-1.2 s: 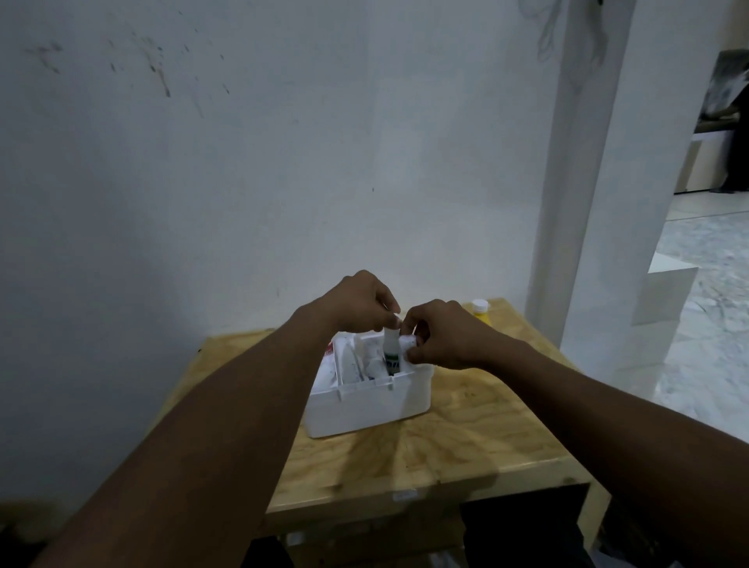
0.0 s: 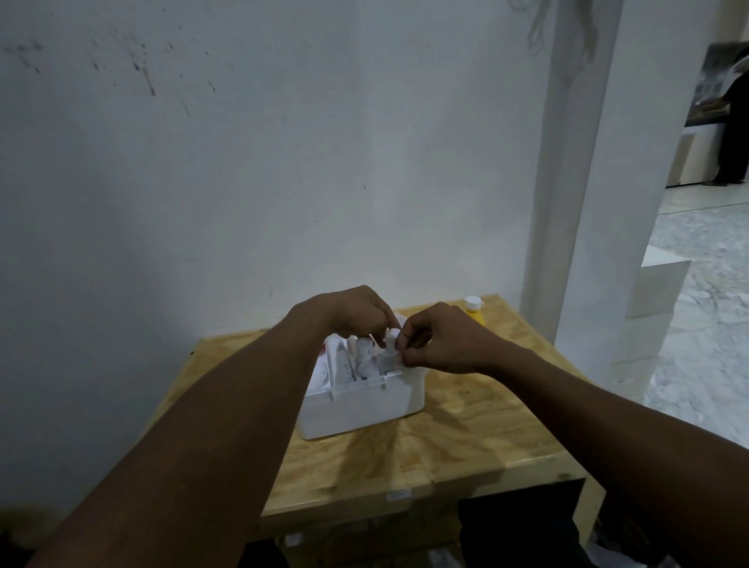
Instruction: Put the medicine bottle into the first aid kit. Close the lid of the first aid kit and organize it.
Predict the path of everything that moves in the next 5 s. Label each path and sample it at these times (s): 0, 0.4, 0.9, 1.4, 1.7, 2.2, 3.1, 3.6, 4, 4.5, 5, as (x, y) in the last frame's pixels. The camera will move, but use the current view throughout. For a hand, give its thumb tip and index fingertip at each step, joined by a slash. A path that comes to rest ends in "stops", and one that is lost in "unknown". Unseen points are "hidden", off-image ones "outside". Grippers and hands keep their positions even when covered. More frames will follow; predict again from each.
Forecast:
white first aid kit with clear lid and red latch: (362, 391) (362, 391) (362, 391) (362, 391) (362, 391) (362, 391) (362, 391) (359, 377) stops
yellow medicine bottle with white cap: (474, 312) (474, 312) (474, 312) (468, 341) (428, 266) (373, 328) (362, 341) (362, 341) (362, 341) (362, 341) hidden
left hand: (376, 334)/(397, 339) (375, 331)/(395, 336) (329, 312)/(338, 310) (282, 344)/(292, 339) (282, 344)/(293, 344) (282, 345)/(295, 345) (275, 326)/(294, 355) (284, 313)/(291, 333) (263, 292)/(284, 313) (251, 292)/(272, 312) (267, 323)/(280, 346)
right hand: (405, 354)/(402, 355) (406, 341)/(402, 346) (444, 311)/(446, 296) (471, 313)/(462, 300) (432, 233)/(426, 225) (366, 305)/(357, 302) (391, 290)/(404, 302) (391, 310)/(398, 317) (397, 293)/(393, 294) (411, 288)/(404, 296) (415, 314)/(413, 322)

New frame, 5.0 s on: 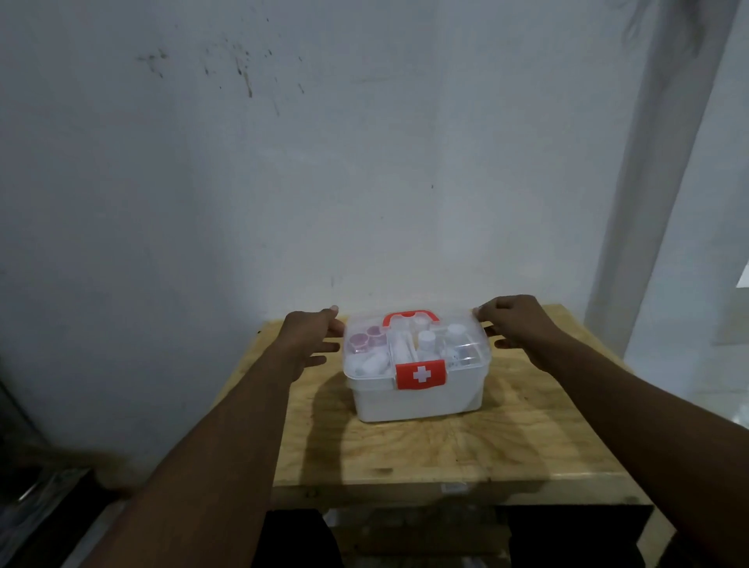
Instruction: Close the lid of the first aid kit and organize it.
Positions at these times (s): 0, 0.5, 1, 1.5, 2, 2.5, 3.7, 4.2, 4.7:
white first aid kit with clear lid and red latch: (417, 368) (416, 369) (412, 370) (411, 369) (413, 367) (416, 365) (438, 308) stops
left hand: (335, 309)/(345, 332) (379, 312)/(358, 304) (379, 318)/(357, 305) (379, 319)/(359, 306) (356, 306)/(356, 322) (346, 330)/(356, 341) (390, 278)/(396, 292) (421, 302)/(405, 278) (419, 307)/(405, 279)
right hand: (478, 314)/(476, 321) (427, 317)/(437, 297) (417, 350)/(423, 319) (413, 384)/(423, 329) (431, 352)/(447, 306) (471, 331)/(474, 331) (477, 275)/(483, 283) (458, 311)/(469, 276) (456, 312)/(478, 270)

